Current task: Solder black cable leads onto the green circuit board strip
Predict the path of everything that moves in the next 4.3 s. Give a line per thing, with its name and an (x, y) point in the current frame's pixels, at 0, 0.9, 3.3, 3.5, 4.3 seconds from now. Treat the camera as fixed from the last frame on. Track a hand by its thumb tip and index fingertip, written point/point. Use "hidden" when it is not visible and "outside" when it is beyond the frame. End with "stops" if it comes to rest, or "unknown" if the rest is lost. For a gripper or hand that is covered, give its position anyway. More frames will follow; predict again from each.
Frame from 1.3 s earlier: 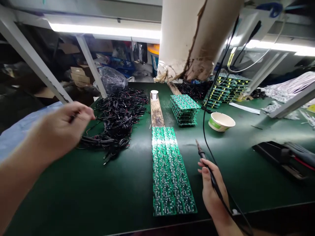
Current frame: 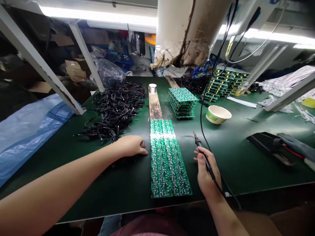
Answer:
black soldering iron: (205, 159) (203, 156) (205, 160) (203, 159) (168, 169)
coiled black cable: hidden hidden hidden (82, 147) (111, 164)
right hand: (200, 155)/(197, 149) (199, 155)/(198, 150) (200, 155)/(198, 149) (200, 155)/(197, 150) (159, 175)/(156, 162)

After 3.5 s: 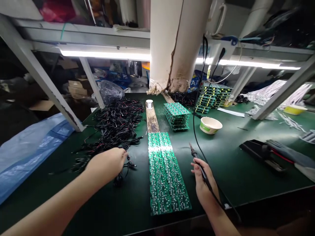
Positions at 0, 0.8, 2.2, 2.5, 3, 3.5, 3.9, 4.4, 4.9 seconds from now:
black soldering iron: (200, 170) (166, 181) outside outside outside outside outside outside outside
coiled black cable: (120, 177) (131, 175) (131, 189) stops
coiled black cable: (84, 164) (109, 179) stops
left hand: (123, 153)/(121, 157) (142, 186)/(139, 194) (143, 214)/(146, 221) (143, 214)/(146, 222) (143, 216)/(145, 223) (144, 216)/(146, 221) (144, 214)/(147, 219) (144, 215)/(146, 221) (143, 219)/(150, 220)
right hand: (196, 166)/(194, 160) (158, 188)/(155, 175) outside/(193, 233) (193, 235)/(187, 230) outside/(187, 230) outside/(190, 234) outside/(185, 235) outside/(191, 233) outside/(196, 230)

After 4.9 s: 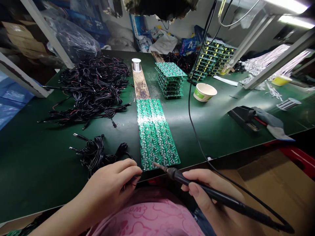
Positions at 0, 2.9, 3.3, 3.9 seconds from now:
black soldering iron: (206, 191) hidden (197, 183) (186, 183)
coiled black cable: (119, 154) hidden (123, 149) (121, 151)

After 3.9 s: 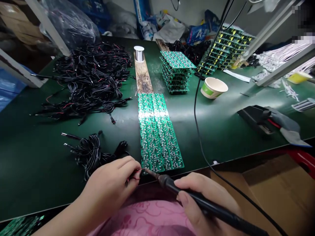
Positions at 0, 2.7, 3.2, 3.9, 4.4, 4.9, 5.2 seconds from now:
black soldering iron: (194, 199) (163, 170) (173, 174) (190, 180) (193, 182) (188, 187) (195, 186)
coiled black cable: (119, 152) hidden (77, 170) stops
coiled black cable: (90, 159) hidden (92, 152) (91, 154) stops
right hand: (183, 193)/(179, 189) (150, 166)/(143, 153) unknown

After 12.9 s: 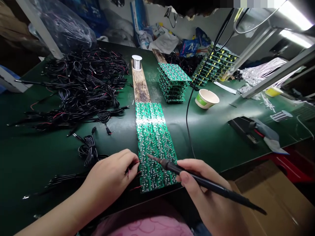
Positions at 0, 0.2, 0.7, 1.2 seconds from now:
black soldering iron: (199, 180) (194, 183) (190, 186) (204, 177)
right hand: (181, 173)/(176, 166) (180, 178)/(175, 177) (176, 180)/(172, 178) (186, 170)/(182, 169)

